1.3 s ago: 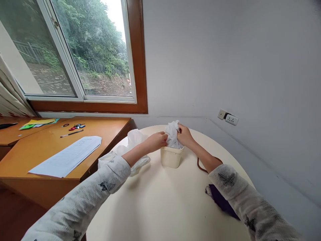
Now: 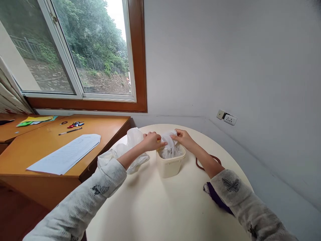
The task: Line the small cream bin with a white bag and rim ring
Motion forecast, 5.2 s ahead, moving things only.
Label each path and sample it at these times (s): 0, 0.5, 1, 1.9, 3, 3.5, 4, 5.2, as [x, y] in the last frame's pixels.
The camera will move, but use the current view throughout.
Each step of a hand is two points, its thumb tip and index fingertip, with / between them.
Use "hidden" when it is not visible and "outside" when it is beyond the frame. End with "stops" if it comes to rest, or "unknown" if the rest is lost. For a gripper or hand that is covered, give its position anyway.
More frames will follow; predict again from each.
white plastic liner bag: [170, 145] [169, 141] [163, 144] [168, 143] [168, 142] [167, 137] [167, 141] [169, 141]
left hand: [167, 143]/[159, 143] [164, 129]/[161, 132] [162, 151]/[163, 150] [155, 138]/[156, 140] [157, 132]/[154, 137] [156, 123]/[150, 126] [151, 137]/[147, 140] [150, 127]/[151, 127]
right hand: [171, 136]/[175, 138] [177, 129]/[177, 132] [170, 158]/[174, 154] [185, 134]/[182, 137] [182, 132]/[178, 128] [190, 119]/[191, 113] [189, 129]/[184, 128] [191, 126]/[183, 129]

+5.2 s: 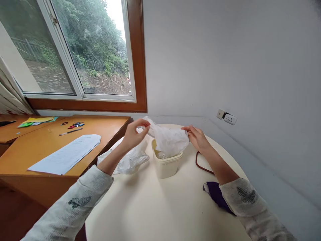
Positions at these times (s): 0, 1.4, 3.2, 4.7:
white plastic liner bag: [168, 141] [169, 171] [167, 152] [170, 158]
left hand: [149, 127]/[150, 126] [161, 230]/[165, 236] [152, 134]/[151, 138] [154, 145]/[154, 142]
right hand: [190, 125]/[182, 129] [196, 170]/[193, 172] [183, 137]/[182, 138] [186, 146]/[186, 141]

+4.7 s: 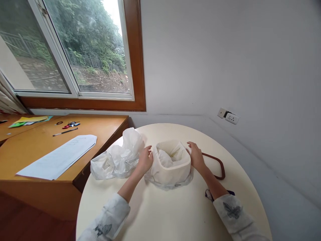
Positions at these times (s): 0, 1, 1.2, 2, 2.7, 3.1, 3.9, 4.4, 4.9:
small cream bin: [172, 165] [171, 171] [171, 171] [173, 179] stops
white plastic liner bag: [170, 163] [170, 167] [170, 168] [171, 175] [173, 177] [175, 176] [173, 169] stops
right hand: [187, 149]/[186, 144] [174, 178]/[173, 158] [173, 179]/[173, 158] [195, 175]/[190, 156] [164, 147]/[167, 152] [166, 142]/[170, 147] [180, 144]/[180, 147] [171, 138]/[172, 142] [161, 145]/[166, 152]

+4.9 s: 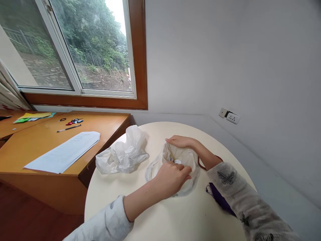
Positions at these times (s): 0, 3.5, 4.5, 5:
white plastic liner bag: [176, 163] [175, 170] [177, 168] [176, 171]
left hand: [189, 175]/[184, 176] [161, 182]/[158, 156] [176, 172]/[171, 170] [178, 171]/[173, 170]
right hand: [164, 141]/[169, 148] [192, 191]/[189, 165] [184, 136]/[181, 138] [221, 177]/[216, 171]

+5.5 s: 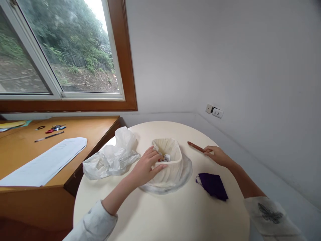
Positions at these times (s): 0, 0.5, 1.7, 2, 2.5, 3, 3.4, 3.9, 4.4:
brown rim ring: [200, 149] [176, 130] [165, 147] stops
left hand: [165, 165]/[165, 163] [158, 143]/[160, 139] [153, 141]/[155, 134] [152, 141]/[155, 136] [153, 142]/[155, 137] [153, 142]/[155, 138] [155, 141]/[153, 134] [164, 145]/[160, 135] [164, 148]/[160, 135]
right hand: [205, 153]/[203, 153] [181, 148]/[177, 145] [173, 164]/[174, 164] [172, 165]/[172, 165] [171, 164]/[172, 163] [171, 162]/[171, 160] [176, 153]/[171, 147] [169, 145]/[170, 134] [169, 146]/[170, 135]

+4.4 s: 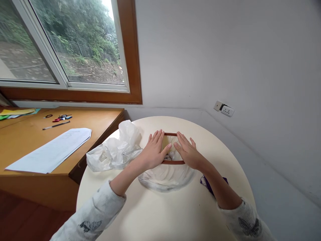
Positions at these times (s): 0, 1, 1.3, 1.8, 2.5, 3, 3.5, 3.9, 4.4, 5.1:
small cream bin: [169, 165] [169, 165] [170, 166] [168, 165] [163, 148] [159, 138] [157, 132] [151, 133] [147, 133] [151, 133]
white plastic liner bag: [167, 167] [167, 167] [168, 168] [164, 168] [160, 151] [157, 141] [155, 134] [149, 136] [147, 135] [153, 136]
brown rim ring: [171, 148] [170, 149] [171, 151] [168, 151] [165, 135] [160, 125] [157, 120] [151, 121] [148, 122] [151, 120]
left hand: [170, 146]/[165, 131] [170, 145]/[165, 134] [163, 145]/[160, 134] [155, 152]/[154, 139] [143, 156]/[139, 149] [142, 160]/[137, 153] [142, 161]/[138, 155] [143, 162]/[139, 155] [143, 162]/[140, 154] [149, 159]/[151, 160]
right hand: [175, 144]/[177, 132] [175, 145]/[174, 135] [181, 144]/[177, 135] [182, 160]/[176, 153] [167, 148]/[165, 143] [161, 135]/[160, 132] [158, 128]/[157, 125] [153, 130]/[151, 127] [149, 131]/[149, 125] [221, 182]/[217, 174]

